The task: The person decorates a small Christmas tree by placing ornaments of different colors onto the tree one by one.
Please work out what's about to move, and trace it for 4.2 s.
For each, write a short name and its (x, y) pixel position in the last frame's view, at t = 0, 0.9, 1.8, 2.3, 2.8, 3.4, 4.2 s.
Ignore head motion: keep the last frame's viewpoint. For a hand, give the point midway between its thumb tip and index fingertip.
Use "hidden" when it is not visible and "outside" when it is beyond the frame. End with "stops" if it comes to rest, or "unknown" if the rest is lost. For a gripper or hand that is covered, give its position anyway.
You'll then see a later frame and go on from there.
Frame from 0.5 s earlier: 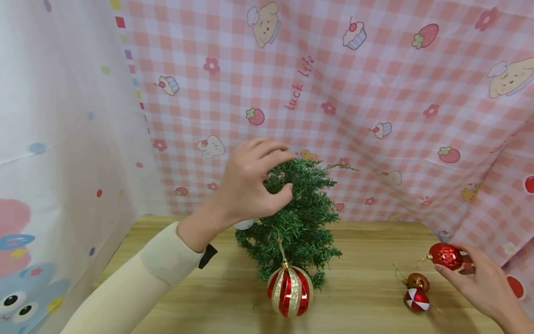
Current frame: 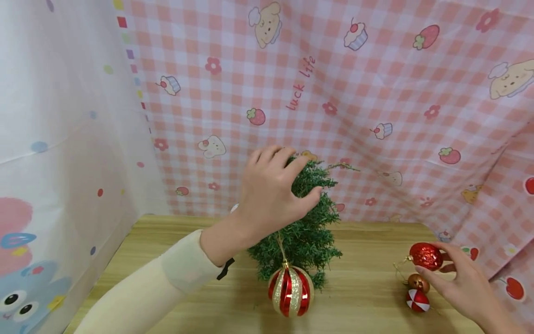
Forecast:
small green Christmas tree: (294, 229) (295, 230) (297, 229) (296, 229) (297, 229) (304, 225) (304, 225)
red textured ball ornament: (426, 257) (410, 252) (392, 247) (383, 245) (377, 242) (372, 239) (364, 239)
left hand: (311, 172) (306, 176) (308, 178) (309, 179) (310, 179) (307, 200) (330, 250)
right hand: (413, 252) (397, 250) (380, 242) (378, 243) (372, 238) (368, 236) (360, 237)

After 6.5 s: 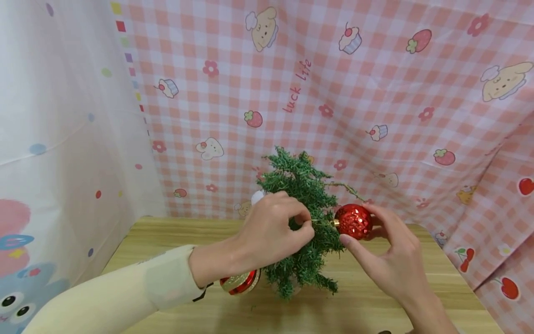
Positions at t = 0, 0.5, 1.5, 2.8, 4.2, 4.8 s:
red textured ball ornament: (353, 222) (349, 219) (338, 237) (330, 240) (324, 248) (320, 254)
left hand: (306, 224) (306, 222) (309, 223) (322, 184) (310, 187) (307, 189)
right hand: (347, 219) (340, 216) (330, 234) (351, 236) (395, 256) (397, 277)

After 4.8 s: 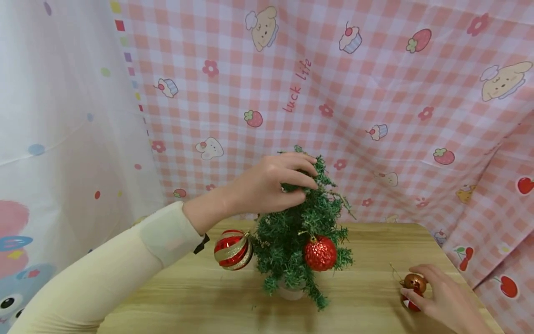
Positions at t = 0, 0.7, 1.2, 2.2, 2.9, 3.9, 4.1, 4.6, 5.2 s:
small green Christmas tree: (299, 230) (300, 230) (302, 233) (303, 232) (305, 230) (309, 231) stops
red textured ball ornament: (320, 253) (313, 254) (313, 254) (311, 256) (307, 257) (293, 258) (291, 257) (285, 255) (278, 249)
red and white ball ornament: (411, 302) (414, 297) (413, 297) (414, 295) (415, 289) (414, 282) (413, 282) (412, 281) (405, 276)
left hand: (307, 188) (307, 182) (328, 177) (318, 186) (313, 187) (309, 187) (308, 187) (305, 187) (303, 186)
right hand: (397, 277) (396, 285) (396, 290) (397, 288) (402, 286) (398, 278) (399, 278) (402, 279) (396, 273)

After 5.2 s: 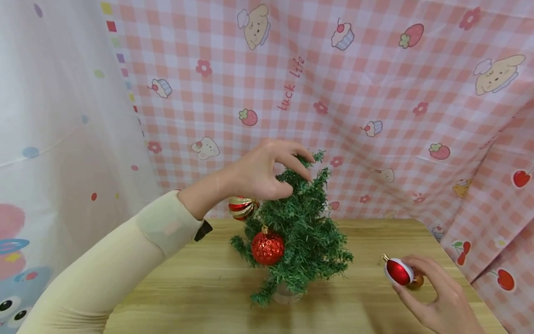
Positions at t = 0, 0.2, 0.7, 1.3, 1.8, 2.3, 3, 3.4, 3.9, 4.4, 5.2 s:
red and white ball ornament: (399, 272) (396, 271) (387, 264) (378, 262) (371, 261) (367, 261) (348, 263) (345, 262) (338, 258) (335, 259) (329, 247)
left hand: (297, 183) (296, 183) (299, 184) (302, 223) (315, 253) (325, 254) (326, 251) (317, 248) (302, 239) (296, 235) (294, 228)
right hand: (391, 269) (389, 267) (380, 262) (371, 259) (367, 258) (364, 259) (346, 261) (341, 260) (335, 255) (332, 256) (326, 246)

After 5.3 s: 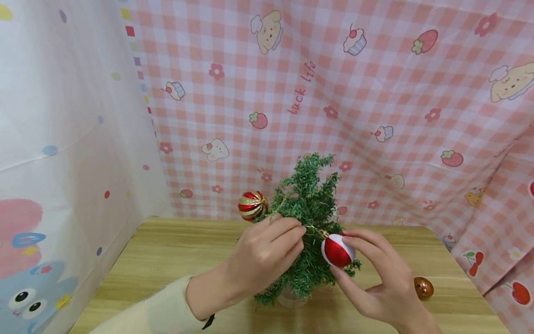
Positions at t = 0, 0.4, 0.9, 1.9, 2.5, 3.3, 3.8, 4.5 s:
small green Christmas tree: (307, 228) (307, 228) (307, 228) (307, 228) (307, 228) (307, 228) (299, 230) (295, 231)
red and white ball ornament: (338, 250) (336, 249) (329, 257) (317, 261) (315, 258) (315, 258) (315, 257) (300, 255)
left hand: (302, 230) (303, 229) (301, 233) (304, 244) (305, 191) (315, 181) (313, 189) (301, 187)
right hand: (335, 249) (333, 248) (325, 256) (311, 261) (325, 263) (375, 252) (395, 251) (399, 257)

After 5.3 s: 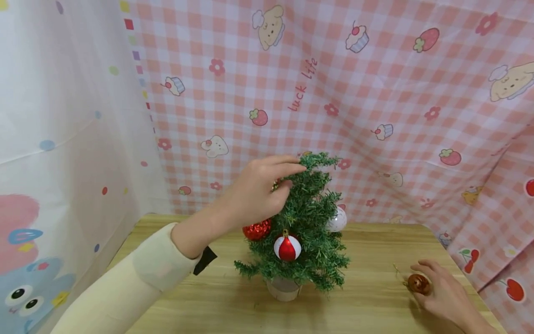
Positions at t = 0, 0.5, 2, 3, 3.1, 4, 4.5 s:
red textured ball ornament: (257, 227) (255, 223) (254, 222) (257, 214) (257, 214) (263, 211) (263, 211)
red and white ball ornament: (287, 248) (283, 246) (277, 240) (277, 239) stops
shiny bronze ball ornament: (419, 284) (419, 286) (418, 271) (404, 260) (402, 260) (389, 255) (375, 254)
left hand: (295, 176) (292, 175) (309, 172) (314, 172) (313, 173) (313, 176) (303, 198)
right hand: (404, 276) (405, 279) (405, 268) (394, 258) (392, 258) (382, 255) (373, 256)

